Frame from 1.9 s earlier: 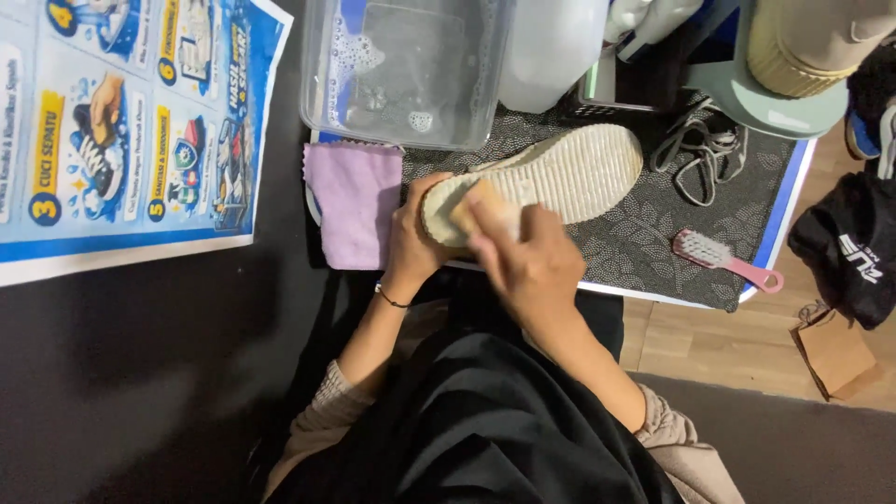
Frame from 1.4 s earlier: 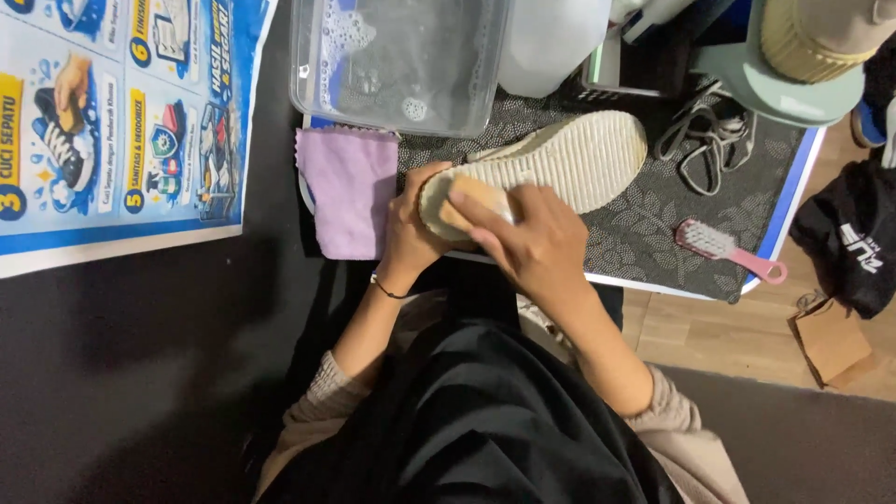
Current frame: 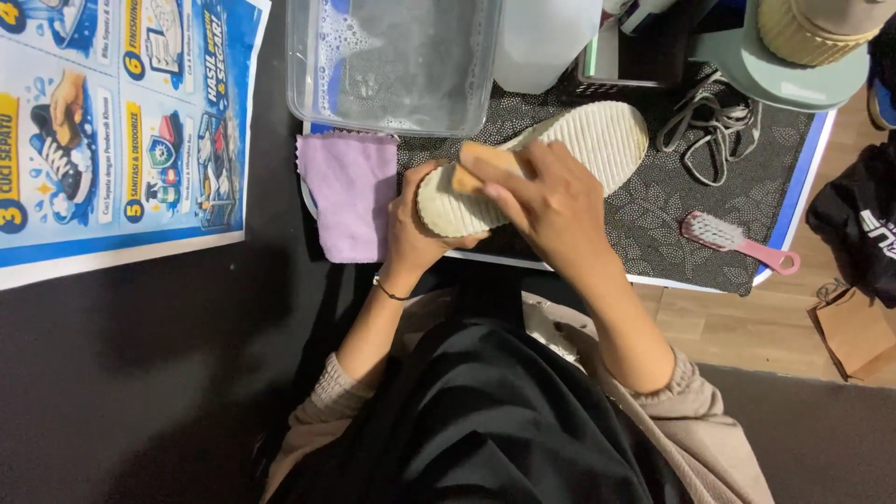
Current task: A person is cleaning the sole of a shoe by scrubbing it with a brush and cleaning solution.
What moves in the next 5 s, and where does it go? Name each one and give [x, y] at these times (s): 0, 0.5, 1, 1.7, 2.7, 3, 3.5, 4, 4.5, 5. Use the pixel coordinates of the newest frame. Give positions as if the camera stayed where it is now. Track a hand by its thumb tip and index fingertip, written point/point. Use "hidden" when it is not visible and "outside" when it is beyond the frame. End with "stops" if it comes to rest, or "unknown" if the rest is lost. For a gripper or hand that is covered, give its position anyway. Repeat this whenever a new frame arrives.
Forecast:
wooden scrub brush: [490, 171] [499, 160] [505, 162] [525, 187] [548, 162] [556, 159] [580, 182] [625, 175] [659, 142] [666, 137]
right hand: [481, 190]/[490, 185] [489, 172]/[504, 169] [498, 171]/[511, 173] [523, 207]/[508, 178] [541, 181]/[547, 174] [554, 172]/[562, 169] [569, 200]/[574, 163] [609, 187]/[624, 155] [653, 142]/[663, 121] [658, 146]/[663, 129]

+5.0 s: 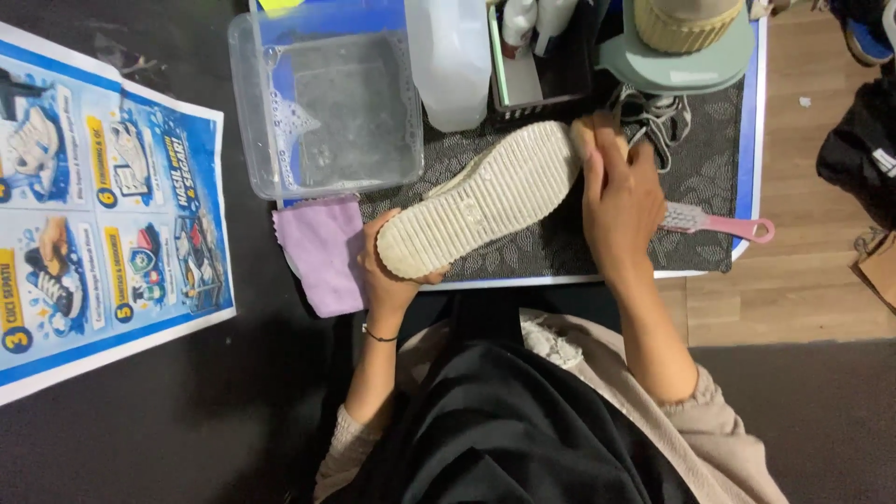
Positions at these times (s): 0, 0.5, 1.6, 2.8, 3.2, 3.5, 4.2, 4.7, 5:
wooden scrub brush: [598, 143] [591, 149] [543, 190] [478, 202] [503, 183] [510, 178] [529, 173] [473, 194] [468, 215]
left hand: [453, 263]/[392, 210] [448, 258]/[388, 209] [455, 267]/[408, 225] [455, 266]/[399, 215] stops
right hand: [591, 153]/[596, 136] [587, 155]/[588, 134] [533, 210]/[533, 181] [469, 224]/[457, 193] [491, 198]/[489, 168] [500, 199]/[496, 163] [514, 193]/[514, 156] [473, 220]/[480, 195] [462, 240]/[448, 211]

